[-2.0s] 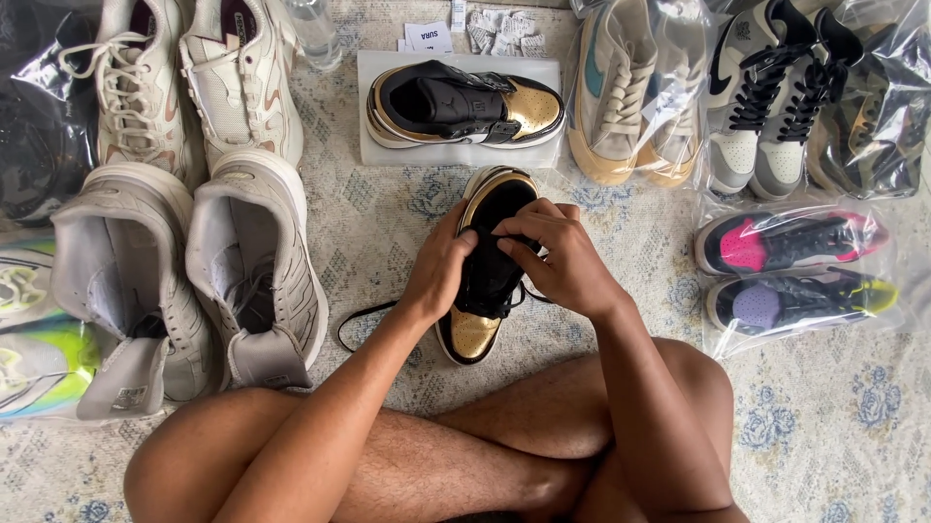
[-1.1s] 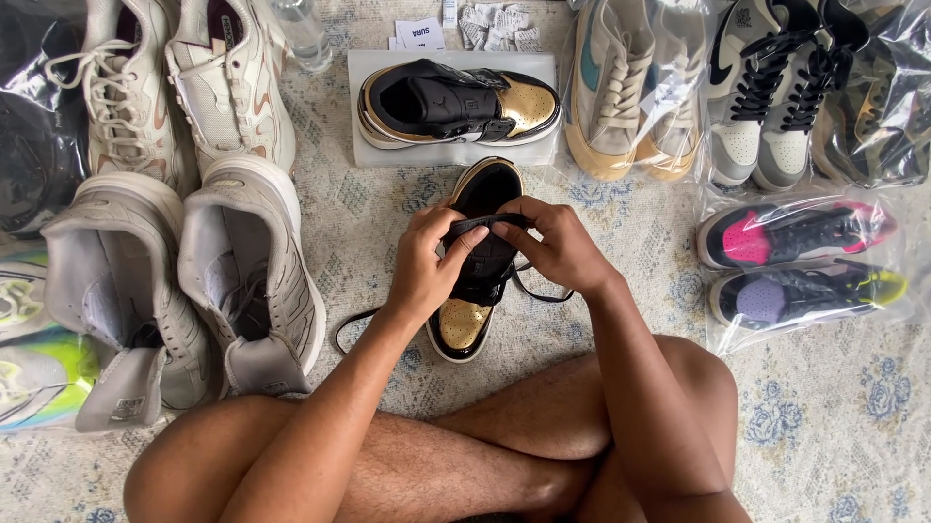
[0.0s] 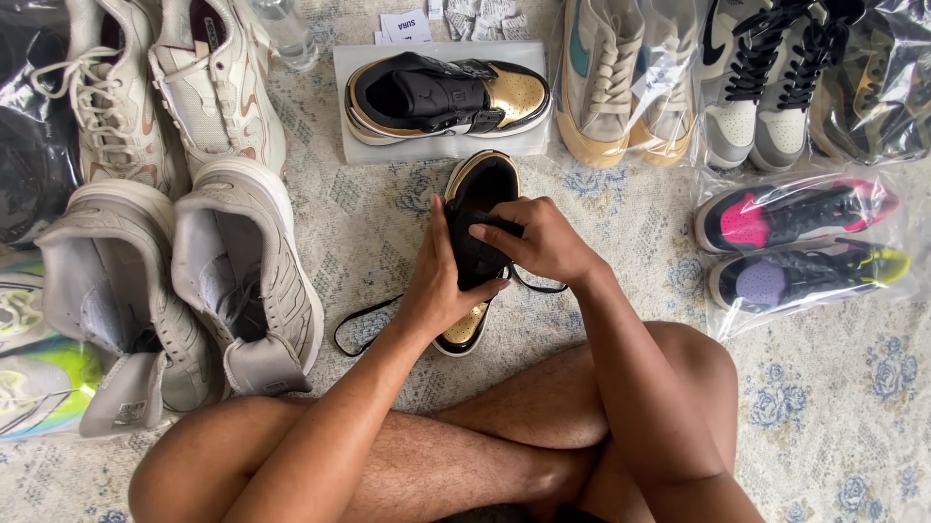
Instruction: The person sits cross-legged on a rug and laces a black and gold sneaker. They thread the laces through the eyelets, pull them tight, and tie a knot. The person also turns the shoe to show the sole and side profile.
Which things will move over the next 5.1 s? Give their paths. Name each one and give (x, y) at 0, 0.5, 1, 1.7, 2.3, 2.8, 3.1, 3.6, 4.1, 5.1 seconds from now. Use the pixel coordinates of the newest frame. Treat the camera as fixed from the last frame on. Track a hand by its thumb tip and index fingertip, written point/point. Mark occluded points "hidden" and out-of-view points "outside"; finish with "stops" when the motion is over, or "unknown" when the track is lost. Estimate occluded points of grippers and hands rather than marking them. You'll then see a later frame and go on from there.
left hand: (507, 279)/(439, 199) (509, 280)/(439, 199) (496, 271)/(443, 201) (496, 300)/(446, 200) (492, 268)/(443, 200) (489, 281)/(444, 197) (488, 272)/(447, 194) (488, 274)/(445, 194) (482, 251)/(451, 190) (483, 245)/(460, 203)
right hand: (480, 228)/(487, 238) (480, 223)/(485, 243) (475, 222)/(483, 240) (482, 281)/(506, 267) (478, 249)/(504, 263) (479, 247)/(499, 261) (478, 247)/(498, 261) (478, 246)/(495, 261) (480, 237)/(510, 259) (505, 248)/(498, 228)

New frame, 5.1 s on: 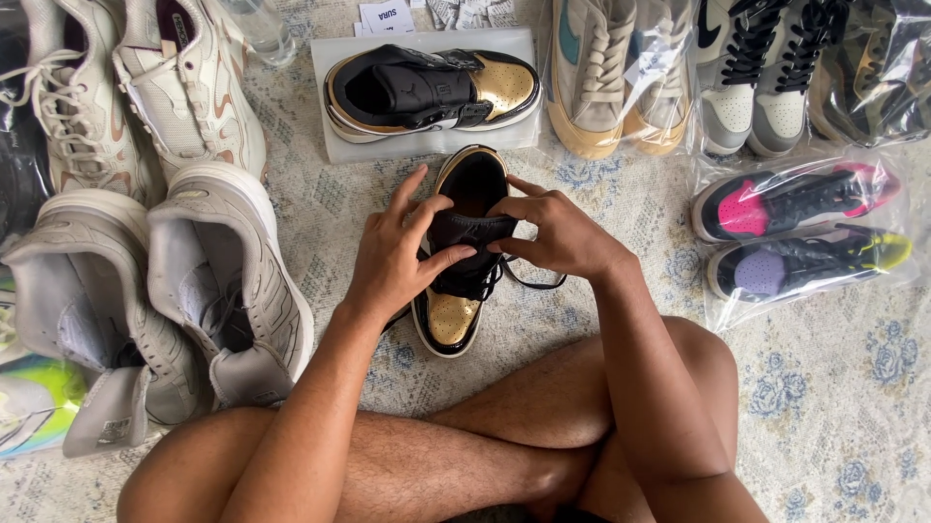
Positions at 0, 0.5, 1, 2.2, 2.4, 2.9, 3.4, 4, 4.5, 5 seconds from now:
black and gold sneaker: (461, 251) (465, 253) (466, 253) (467, 244) (464, 243) (458, 248) (461, 255) (459, 280) (461, 271) (465, 265)
black shoelace: (496, 270) (496, 270) (496, 270) (488, 289) (484, 303) (477, 326) (513, 414) (419, 439) (454, 330) (452, 314)
left hand: (472, 246)/(447, 203) (472, 261)/(440, 221) (462, 232)/(456, 201) (447, 261)/(437, 263) (458, 281)/(448, 275) (487, 303)/(441, 271) (482, 296)/(446, 273) (455, 285)/(456, 277) (451, 293)/(451, 282) (434, 308)/(435, 300)
right hand: (493, 249)/(486, 228) (504, 254)/(504, 244) (501, 241)/(493, 229) (510, 302)/(502, 269) (487, 298)/(501, 288) (489, 286)/(506, 294) (554, 322)/(574, 382) (430, 372)/(414, 333) (486, 286)/(484, 274) (499, 289)/(486, 276)

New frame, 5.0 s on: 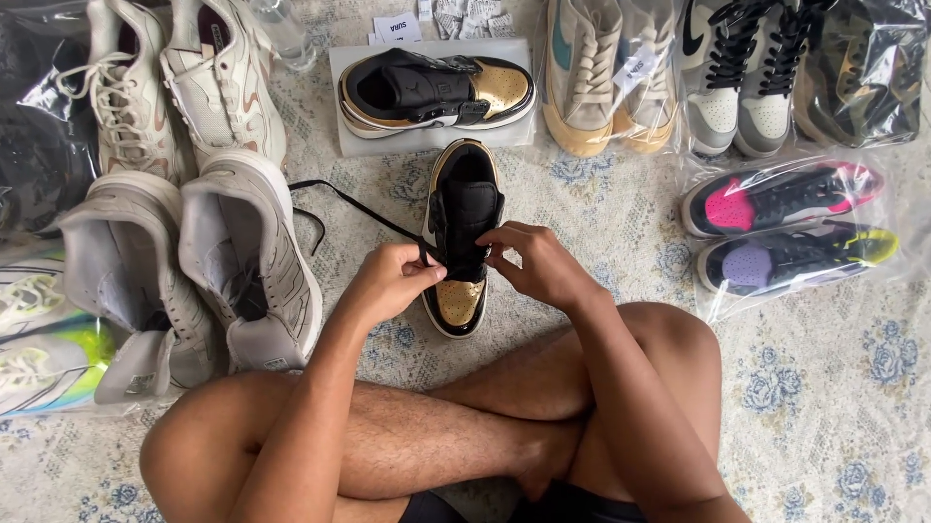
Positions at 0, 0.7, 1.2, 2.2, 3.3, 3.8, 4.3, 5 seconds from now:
black shoelace: (444, 263) (447, 266) (456, 261) (473, 267) (463, 267) (462, 271) stops
left hand: (434, 276)/(435, 271) (434, 262)/(433, 259) (434, 251)/(432, 250) (431, 254)/(425, 257) (444, 270)/(455, 254) (446, 266)/(451, 261) (455, 278)/(454, 266) (451, 264)/(449, 265)
right hand: (493, 261)/(481, 248) (485, 263)/(477, 256) (502, 257)/(509, 260) (785, 227)/(753, 246) (480, 268)/(482, 262) (481, 273)/(484, 271) stops

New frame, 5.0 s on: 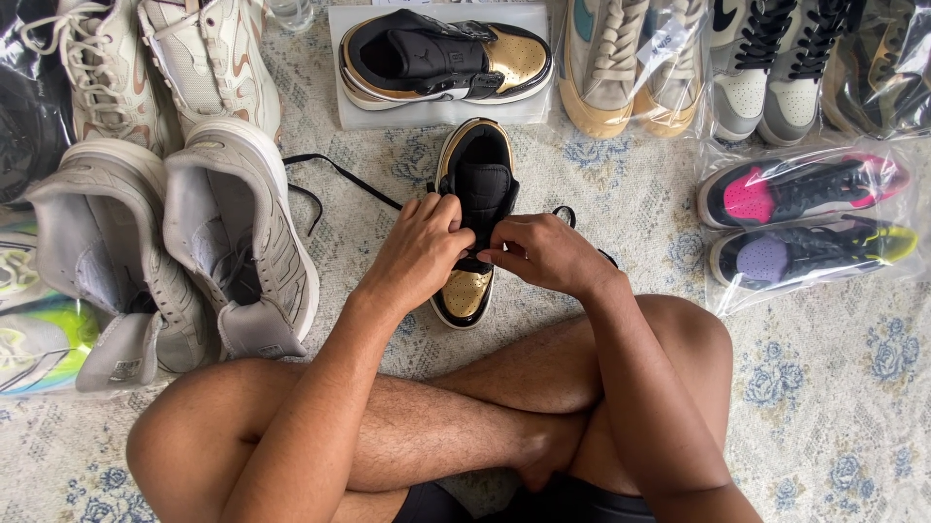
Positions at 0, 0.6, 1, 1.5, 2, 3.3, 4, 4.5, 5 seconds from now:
left hand: (458, 246)/(455, 247) (465, 249)/(463, 255) (457, 248)/(459, 252) (455, 246)/(458, 246) (455, 255)/(454, 252) (465, 254)/(466, 250) (467, 254)/(466, 250) (444, 224)/(444, 218) (465, 264)/(470, 249)
right hand: (490, 257)/(501, 259) (494, 261)/(498, 259) (492, 262)/(487, 254) (483, 259)/(481, 250) (483, 257)/(483, 252) (490, 256)/(486, 252) (489, 257)/(479, 251) (490, 255)/(474, 244) (489, 257)/(470, 248)

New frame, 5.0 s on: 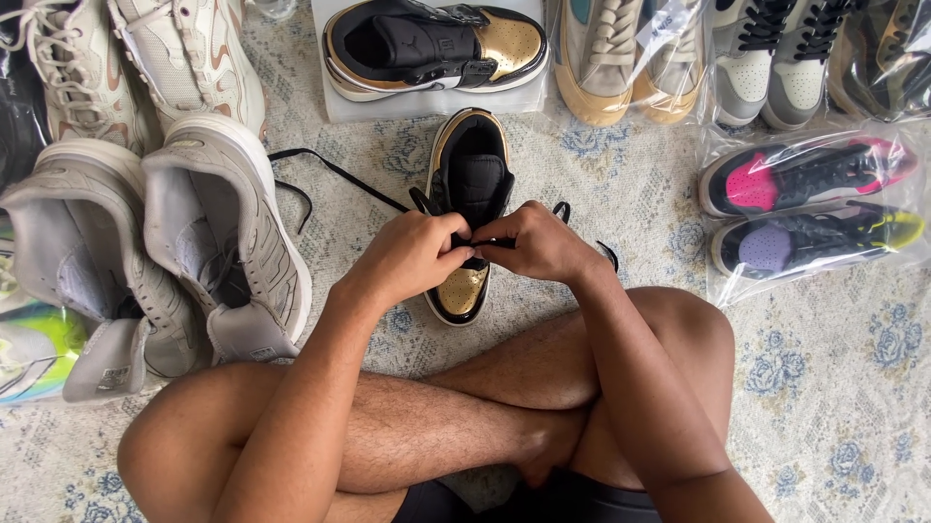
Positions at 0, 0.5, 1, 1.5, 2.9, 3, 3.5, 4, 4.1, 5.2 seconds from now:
left hand: (460, 257)/(464, 241) (455, 250)/(465, 246) (455, 251)/(460, 255) (453, 246)/(462, 247) (452, 237)/(455, 250) (452, 236)/(455, 249) (451, 236)/(452, 250) (441, 263)/(429, 277) (429, 269)/(416, 284) (465, 240)/(472, 255)
right hand: (484, 249)/(465, 240) (501, 247)/(493, 250) (508, 245)/(508, 248) (503, 241)/(508, 243) (504, 243)/(510, 244) (504, 243)/(510, 244) (505, 243)/(508, 243) (512, 243)/(517, 244) (516, 243)/(519, 243) (506, 240)/(507, 252)

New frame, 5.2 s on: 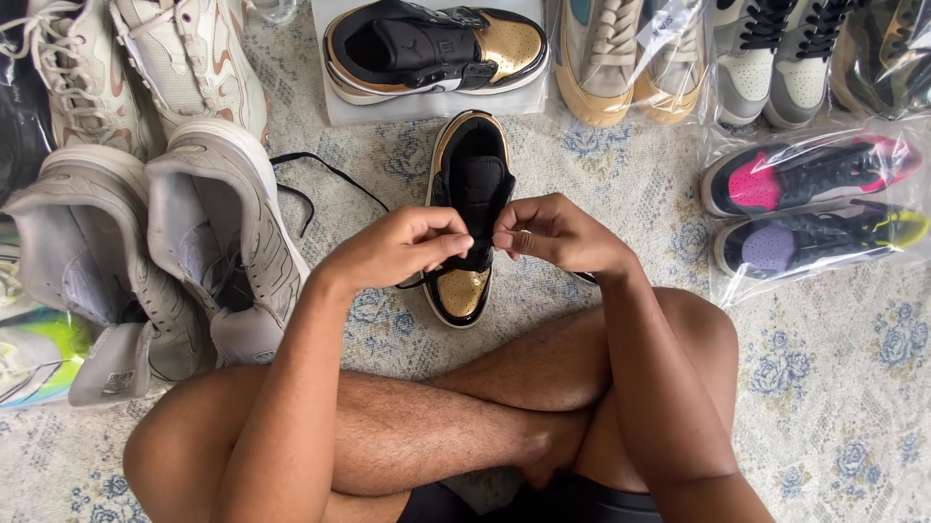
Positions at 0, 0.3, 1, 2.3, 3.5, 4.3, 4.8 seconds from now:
black shoelace: (474, 254) (466, 248) (466, 256) (480, 235) (482, 248) (453, 261) (490, 251)
left hand: (461, 242)/(469, 257) (420, 253)/(419, 265) (451, 247)/(451, 260) (479, 259)/(493, 227) (466, 257)/(476, 268) (392, 268)/(389, 263) (488, 264)/(498, 253)
right hand: (502, 242)/(503, 254) (518, 233)/(523, 248) (490, 242)/(494, 257) (499, 236)/(502, 251) (503, 242)/(508, 252) (518, 251)/(516, 255) (509, 255)/(509, 259)

